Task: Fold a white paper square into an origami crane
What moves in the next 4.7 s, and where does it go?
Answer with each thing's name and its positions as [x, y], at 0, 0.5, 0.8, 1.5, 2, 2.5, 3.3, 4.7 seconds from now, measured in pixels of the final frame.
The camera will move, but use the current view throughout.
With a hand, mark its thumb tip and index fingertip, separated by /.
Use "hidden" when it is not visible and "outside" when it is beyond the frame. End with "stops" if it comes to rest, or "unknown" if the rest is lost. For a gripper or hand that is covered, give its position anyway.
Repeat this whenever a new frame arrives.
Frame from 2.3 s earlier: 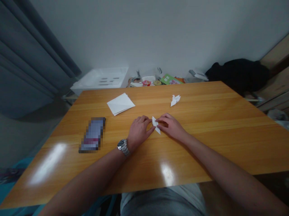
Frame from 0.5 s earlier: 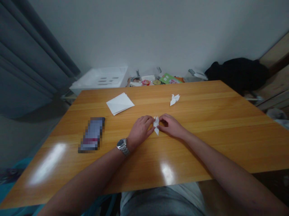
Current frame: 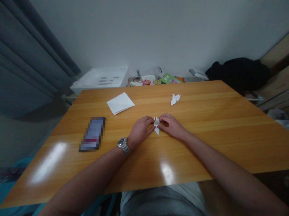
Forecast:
left hand: [156, 126]/[156, 125] [155, 126]/[155, 126] [156, 126]/[156, 126] [156, 126]/[155, 126] [156, 129]/[156, 126] [156, 130]/[157, 128] [151, 132]/[156, 127] [151, 131]/[156, 127]
right hand: [158, 125]/[158, 123] [159, 125]/[158, 125] [158, 125]/[158, 126] [158, 127]/[157, 126] [159, 128]/[157, 128] [159, 129]/[157, 129] stops

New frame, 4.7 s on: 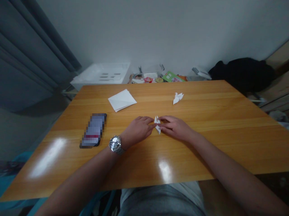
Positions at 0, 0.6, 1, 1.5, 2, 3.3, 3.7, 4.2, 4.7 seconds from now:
left hand: [153, 129]/[157, 125] [155, 129]/[159, 124] [155, 127]/[157, 120] [155, 121]/[156, 119] [156, 120]/[156, 119] [157, 122]/[156, 121] [156, 120]/[155, 121] stops
right hand: [161, 129]/[157, 127] [159, 125]/[160, 123] [160, 125]/[163, 117] [159, 124]/[160, 121] [159, 127]/[158, 126] stops

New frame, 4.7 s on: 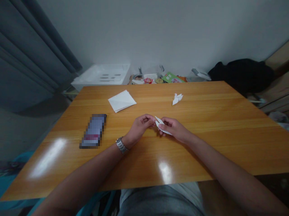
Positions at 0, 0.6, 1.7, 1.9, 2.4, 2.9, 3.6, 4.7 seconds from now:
right hand: [159, 126]/[159, 127] [158, 125]/[159, 126] [159, 124]/[159, 118] [160, 123]/[158, 119] [158, 127]/[159, 127] [158, 128]/[159, 129] [157, 126]/[158, 127] [157, 124]/[161, 129]

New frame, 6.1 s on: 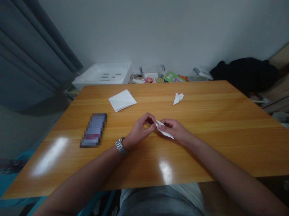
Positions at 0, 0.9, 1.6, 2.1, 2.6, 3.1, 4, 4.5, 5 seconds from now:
white paper origami crane: [163, 129] [164, 128] [165, 127] [165, 126] [165, 127] [166, 126] [165, 128] [164, 128] [161, 124]
right hand: [158, 126]/[160, 130] [158, 125]/[159, 128] [159, 123]/[159, 123] [159, 122]/[160, 124] [159, 122]/[160, 124] [161, 120]/[161, 123] [159, 122]/[159, 124] stops

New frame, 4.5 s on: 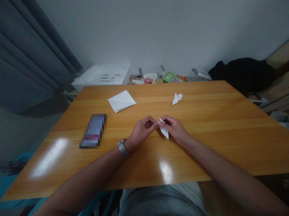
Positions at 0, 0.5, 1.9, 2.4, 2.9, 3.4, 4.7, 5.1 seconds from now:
white paper origami crane: [163, 128] [160, 124] [159, 121] [157, 121] [157, 119] [157, 118] [163, 118] [175, 106]
left hand: [159, 124]/[156, 126] [156, 120]/[154, 121] [152, 119]/[156, 118] [154, 120]/[151, 121] [152, 118]/[150, 119] [151, 116]/[149, 118] [150, 116]/[151, 115] [148, 117]/[149, 116]
right hand: [158, 122]/[158, 123] [158, 124]/[158, 122] [161, 120]/[161, 122] [161, 119]/[161, 121] [163, 117]/[164, 122] [164, 116]/[165, 120] [167, 117]/[168, 118] [179, 108]/[179, 110]

